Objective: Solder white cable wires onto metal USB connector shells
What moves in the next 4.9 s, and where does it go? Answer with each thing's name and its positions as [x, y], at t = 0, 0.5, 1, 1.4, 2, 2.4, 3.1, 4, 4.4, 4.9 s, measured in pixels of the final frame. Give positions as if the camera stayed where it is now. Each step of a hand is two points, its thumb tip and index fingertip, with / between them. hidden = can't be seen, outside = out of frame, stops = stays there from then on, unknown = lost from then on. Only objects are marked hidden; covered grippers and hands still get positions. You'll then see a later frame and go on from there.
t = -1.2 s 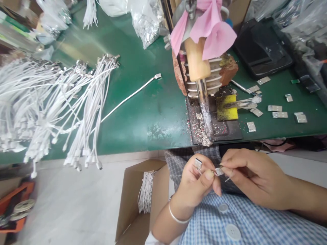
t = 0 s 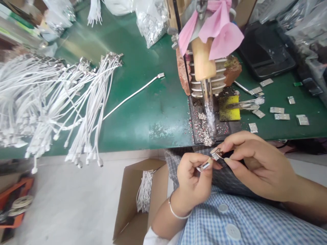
white USB cables: [203, 166] [203, 158] [204, 157] [205, 155] [204, 156] [204, 157] [202, 161] [205, 172] [205, 180] [205, 178]
metal USB connector shell: [216, 154] [215, 147] [218, 144] [219, 141] [219, 141] [219, 142] [219, 149] [227, 159] [228, 167] [228, 160]
short piece of solder wire: [221, 157] [220, 152] [218, 149] [219, 147] [219, 147] [219, 148] [223, 152] hidden hidden hidden
left hand: [209, 164]/[209, 163] [206, 154]/[206, 152] [208, 151]/[206, 149] [208, 150]/[208, 147] [208, 151]/[207, 149] [209, 153]/[208, 149] [210, 158]/[210, 156] [217, 166]/[215, 167] [221, 172]/[222, 172] [216, 168]/[221, 170]
right hand: [230, 158]/[233, 164] [227, 153]/[231, 159] [226, 150]/[230, 157] [227, 148]/[232, 155] [226, 149]/[231, 157] [225, 149]/[230, 156] [229, 153]/[234, 160] [236, 154]/[238, 155] [232, 168]/[232, 172] [228, 160]/[224, 159]

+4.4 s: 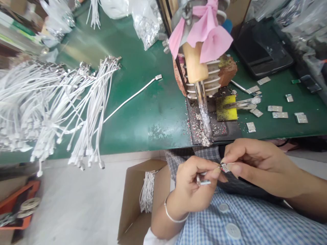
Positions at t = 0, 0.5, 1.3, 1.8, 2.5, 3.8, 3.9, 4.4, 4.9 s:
white USB cables: [203, 181] [203, 179] [202, 171] [196, 156] [195, 156] [200, 166] [200, 168] [199, 158] [198, 157]
metal USB connector shell: [225, 167] [225, 160] [222, 156] [217, 142] [217, 141] [217, 149] [218, 150] [217, 142] [218, 141]
left hand: [219, 173]/[220, 173] [214, 169]/[219, 170] [211, 165]/[214, 166] [206, 152]/[207, 152] [206, 151]/[207, 152] [206, 161]/[210, 160] [207, 161]/[210, 161] [206, 154]/[210, 154] [206, 153]/[210, 153]
right hand: [228, 168]/[229, 173] [226, 161]/[221, 160] [229, 157]/[224, 153] [228, 147]/[229, 156] [225, 147]/[229, 155] [228, 154]/[233, 164] [229, 155]/[232, 164] [223, 145]/[224, 150] [223, 144]/[223, 152]

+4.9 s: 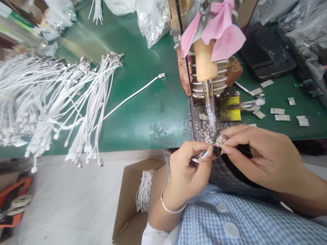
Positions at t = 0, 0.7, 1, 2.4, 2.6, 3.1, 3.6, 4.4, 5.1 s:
white USB cables: [201, 157] [202, 161] [205, 169] [203, 173] [203, 172] [204, 169] [203, 165] [202, 152] [202, 152]
metal USB connector shell: [221, 140] [220, 144] [223, 153] [220, 169] [220, 170] [218, 163] [223, 159] [221, 141] [222, 140]
short piece of solder wire: hidden hidden hidden hidden hidden hidden [235, 155] [221, 147] [221, 146]
left hand: [209, 152]/[214, 152] [208, 155]/[213, 155] [213, 162]/[215, 163] [214, 177]/[215, 172] [214, 174]/[213, 177] [212, 169]/[213, 172] [211, 163]/[211, 167] [210, 149]/[208, 153] [210, 150]/[209, 153]
right hand: [227, 144]/[227, 152] [226, 147]/[226, 153] [232, 156]/[230, 162] [226, 166]/[227, 171] [227, 164]/[224, 170] [226, 162]/[222, 166] [236, 158]/[233, 159] [229, 150]/[234, 156] [228, 149]/[231, 157]

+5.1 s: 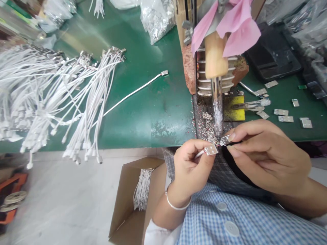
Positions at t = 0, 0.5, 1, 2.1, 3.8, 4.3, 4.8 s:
white USB cables: [205, 151] [205, 151] [205, 152] [205, 152] [204, 169] [204, 172] [206, 179]
metal USB connector shell: [226, 140] [225, 140] [225, 142] [225, 142] [221, 162] stops
left hand: [213, 149]/[212, 152] [213, 150]/[213, 151] [213, 150]/[212, 152] [213, 148]/[212, 150] [211, 166]/[210, 172] [212, 167]/[210, 173] [218, 171]/[214, 177]

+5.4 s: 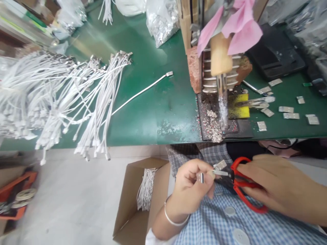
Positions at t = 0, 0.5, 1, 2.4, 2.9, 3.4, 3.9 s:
white USB cables: [201, 178] [161, 185] [165, 187] [169, 198] [174, 193] [181, 213] [178, 216]
metal USB connector shell: [220, 165] [173, 170] [183, 167] [183, 172] [196, 181] [206, 206] [200, 197]
red-handled scissors: [242, 181] [205, 197] [209, 192] [205, 190] [213, 201] [222, 220] [221, 217]
left hand: [210, 174]/[214, 180] [170, 180]/[178, 181] [172, 177]/[182, 182] [176, 188]/[182, 190] [185, 193]/[194, 196] [195, 214]/[204, 222] [192, 211]/[197, 198]
right hand: [243, 178]/[238, 178] [194, 196]/[199, 197] [207, 195]/[203, 186] [203, 186]/[198, 177] [201, 190]/[202, 197] [214, 210]/[214, 221] [209, 214]/[207, 219]

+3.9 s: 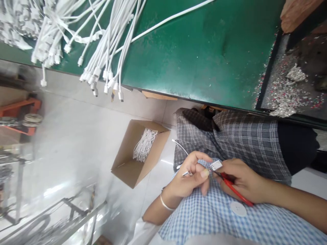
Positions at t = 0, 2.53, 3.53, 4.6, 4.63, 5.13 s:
white USB cables: [187, 174] [254, 145] [265, 125] [263, 132] [263, 132] [265, 130]
metal USB connector shell: [216, 165] [300, 135] [315, 109] [312, 113] [311, 113] [318, 106]
left hand: [205, 174]/[211, 164] [297, 141]/[285, 150] [295, 115]/[290, 127] [301, 118]/[285, 128] [301, 117]/[284, 127] [304, 113]/[287, 123]
right hand: [217, 181]/[215, 183] outside [324, 125]/outside [326, 128]/outside [325, 129]/outside [324, 123]/outside

